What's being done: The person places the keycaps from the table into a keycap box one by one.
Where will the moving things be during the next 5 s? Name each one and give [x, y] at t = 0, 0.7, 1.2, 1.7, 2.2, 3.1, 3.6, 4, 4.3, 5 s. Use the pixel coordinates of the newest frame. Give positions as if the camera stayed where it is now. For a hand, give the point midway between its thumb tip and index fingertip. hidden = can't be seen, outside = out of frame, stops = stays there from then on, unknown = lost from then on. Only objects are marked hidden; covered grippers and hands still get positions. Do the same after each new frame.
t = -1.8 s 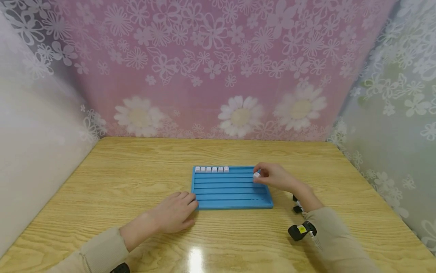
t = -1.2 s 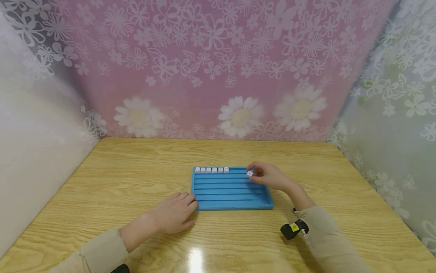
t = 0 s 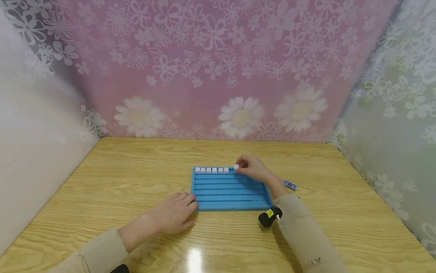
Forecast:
right hand: [240, 167] [237, 168] [237, 170] [236, 171] [236, 171] [255, 168] [274, 170] [288, 175] [291, 179] [290, 184]

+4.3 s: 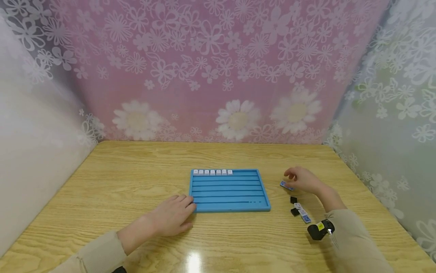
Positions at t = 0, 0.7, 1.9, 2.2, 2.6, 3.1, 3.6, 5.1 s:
long lavender-blue keycap: [287, 186] [286, 185] [280, 178] [275, 182] [269, 181] [264, 180] [259, 176] [245, 169]
right hand: [287, 180] [287, 185] [282, 179] [279, 181] [273, 179] [266, 176] [261, 174] [250, 167]

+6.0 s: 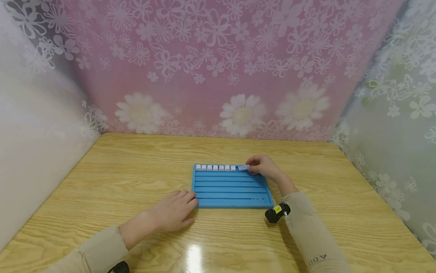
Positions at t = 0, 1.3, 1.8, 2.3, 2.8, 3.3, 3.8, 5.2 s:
right hand: [251, 166] [250, 168] [250, 168] [250, 167] [261, 166] [277, 170] [293, 180] [297, 198]

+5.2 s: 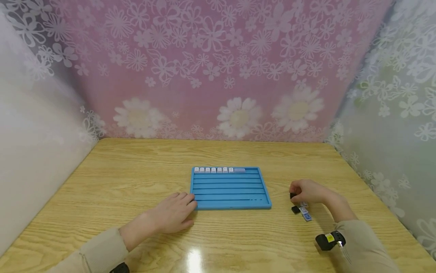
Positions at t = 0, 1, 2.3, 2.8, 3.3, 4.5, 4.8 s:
black keycap: [293, 196] [286, 186] [273, 180] [271, 180] [267, 179] [262, 177] [260, 175]
right hand: [294, 198] [287, 187] [276, 181] [272, 180] [268, 180] [262, 179] [262, 177]

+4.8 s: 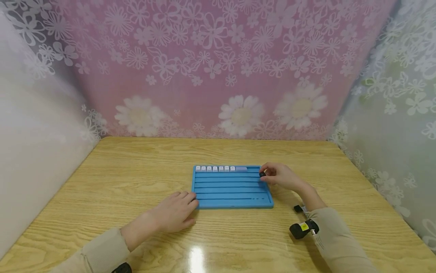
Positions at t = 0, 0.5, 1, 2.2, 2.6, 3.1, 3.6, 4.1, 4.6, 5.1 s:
black keycap: [262, 174] [259, 172] [257, 169] [251, 169] stops
right hand: [264, 176] [262, 172] [259, 169] [254, 169] [254, 169] [254, 168] [267, 165] [288, 169] [306, 180] [310, 195]

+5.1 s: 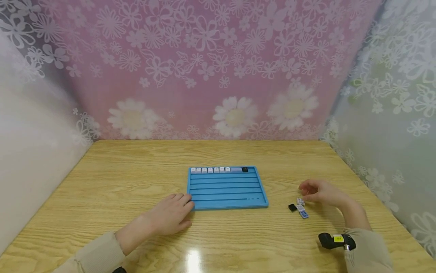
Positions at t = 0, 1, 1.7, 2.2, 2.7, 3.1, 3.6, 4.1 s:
white square keycap: [300, 201] [297, 198] [290, 186] [282, 180] [281, 176] [275, 174] [269, 173] [264, 172]
right hand: [304, 193] [297, 198] [292, 185] [284, 180] [282, 176] [278, 174] [271, 172] [265, 172]

